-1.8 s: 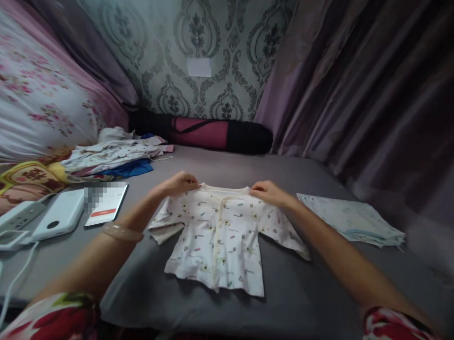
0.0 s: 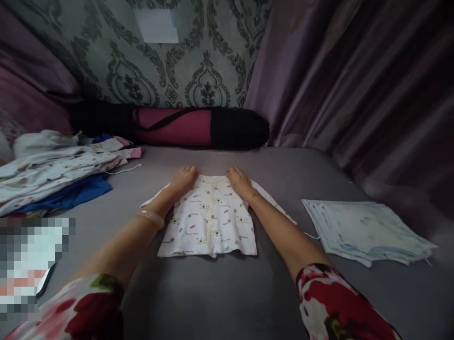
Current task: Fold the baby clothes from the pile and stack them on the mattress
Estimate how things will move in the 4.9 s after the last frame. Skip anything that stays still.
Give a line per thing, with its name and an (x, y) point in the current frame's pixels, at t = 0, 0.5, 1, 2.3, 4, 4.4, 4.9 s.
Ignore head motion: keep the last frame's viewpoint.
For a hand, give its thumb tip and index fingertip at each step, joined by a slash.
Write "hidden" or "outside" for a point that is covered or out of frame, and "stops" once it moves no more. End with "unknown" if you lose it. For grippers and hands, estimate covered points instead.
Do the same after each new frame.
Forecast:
left hand: (198, 173)/(195, 175) (237, 185)/(244, 181) (244, 186)/(247, 184) (255, 194)/(249, 180) unknown
right hand: (226, 173)/(227, 174) (259, 175)/(255, 183) (257, 191)/(262, 194) (292, 201)/(288, 200) (193, 184)/(189, 179) (175, 191)/(183, 179) (174, 190)/(182, 178)

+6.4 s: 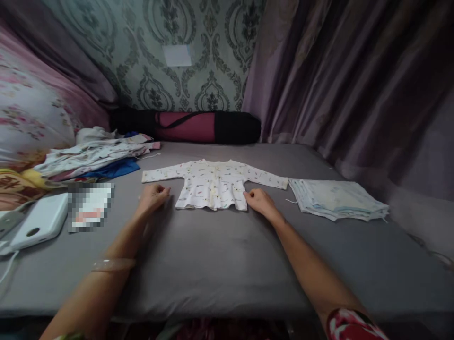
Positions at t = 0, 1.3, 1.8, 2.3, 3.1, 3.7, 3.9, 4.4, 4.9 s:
left hand: (171, 189)/(168, 195) (182, 198)/(182, 198) (255, 209)/(253, 204) (255, 202)/(252, 207) (258, 213)/(253, 196) (179, 178)/(178, 184) (185, 179)/(182, 184) (185, 177)/(185, 178) (186, 175)/(182, 174)
right hand: (245, 193)/(248, 201) (249, 198)/(244, 197) (253, 180)/(247, 177) (255, 175)/(248, 176) (230, 180)/(231, 173) (224, 186)/(223, 179) (199, 199)/(198, 198) (196, 204)/(191, 205) (195, 201)/(191, 203)

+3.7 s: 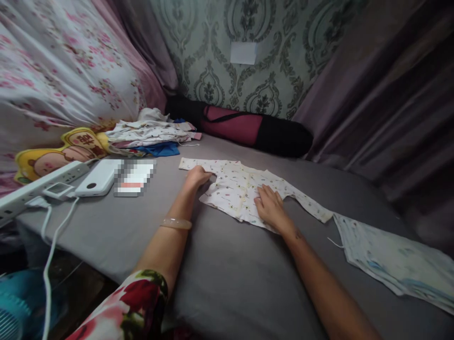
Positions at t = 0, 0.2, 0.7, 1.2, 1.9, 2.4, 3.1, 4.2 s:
left hand: (212, 175)/(209, 181) (216, 177)/(213, 181) (217, 174)/(216, 175) (218, 173)/(215, 170) (229, 185)/(231, 178) (231, 211)/(236, 210) (246, 216)/(243, 219) (246, 213)/(249, 201)
right hand: (255, 197)/(255, 189) (227, 204)/(226, 202) (223, 207)/(217, 206) (224, 205)/(218, 204) (244, 194)/(242, 189) (243, 213)/(243, 213) (248, 203)/(245, 205) (256, 205)/(256, 194)

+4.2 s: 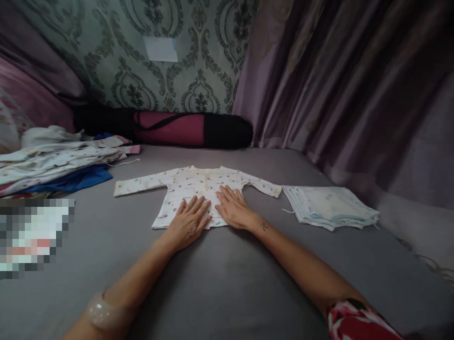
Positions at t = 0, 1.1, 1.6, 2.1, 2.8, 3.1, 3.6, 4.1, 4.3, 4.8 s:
left hand: (209, 218)/(210, 203) (187, 210)/(179, 196) (189, 205)/(187, 195) (216, 224)/(222, 217) (229, 177)/(236, 176) (234, 171)/(237, 171) (231, 169)/(232, 168) (239, 182)/(235, 174) (243, 185)/(235, 172) (247, 185)/(239, 171)
right hand: (217, 206)/(215, 194) (214, 218)/(213, 202) unknown

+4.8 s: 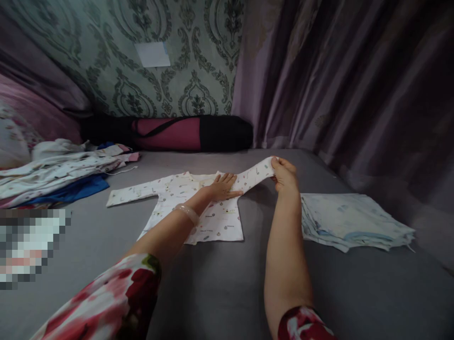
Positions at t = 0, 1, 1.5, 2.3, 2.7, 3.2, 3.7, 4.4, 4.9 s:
white patterned baby shirt: (197, 205) (201, 206) (199, 207) (200, 207) (198, 207) (199, 207) (197, 204) (201, 204) (187, 205)
left hand: (243, 193)/(236, 176) (207, 170)/(209, 173) (201, 180)/(206, 176) (198, 182)/(201, 172) (194, 181)/(201, 179) (189, 185)/(194, 183) (142, 185)/(141, 181) (123, 190)/(120, 193) (109, 164)/(112, 172)
right hand: (271, 157)/(269, 158) (218, 161)/(216, 160) (245, 163)/(240, 163) (217, 183)/(225, 175) (216, 184)/(223, 176) (217, 184)/(226, 175) (216, 184)/(226, 175) (170, 186)/(173, 178) (150, 191)/(168, 177)

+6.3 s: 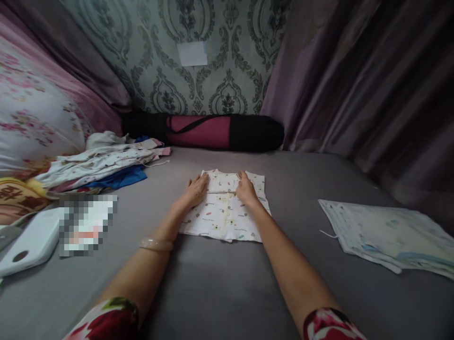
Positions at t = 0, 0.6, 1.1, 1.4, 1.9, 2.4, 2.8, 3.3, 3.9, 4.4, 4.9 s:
left hand: (206, 185)/(208, 176) (218, 188)/(218, 178) (214, 184)/(212, 176) (212, 184)/(209, 175) (209, 182)/(206, 174) (206, 183)/(208, 176) (193, 177)/(199, 171) (190, 177)/(197, 171) (195, 176)/(200, 170) (212, 186)/(213, 179) (204, 181)/(201, 174)
right hand: (242, 185)/(240, 170) (219, 188)/(219, 179) (228, 186)/(233, 176) (230, 185)/(235, 177) (248, 179)/(254, 173) (229, 185)/(231, 177) (215, 184)/(219, 174) (206, 178)/(213, 170) (214, 170)/(220, 162) (241, 176)/(247, 171) (263, 184)/(263, 179)

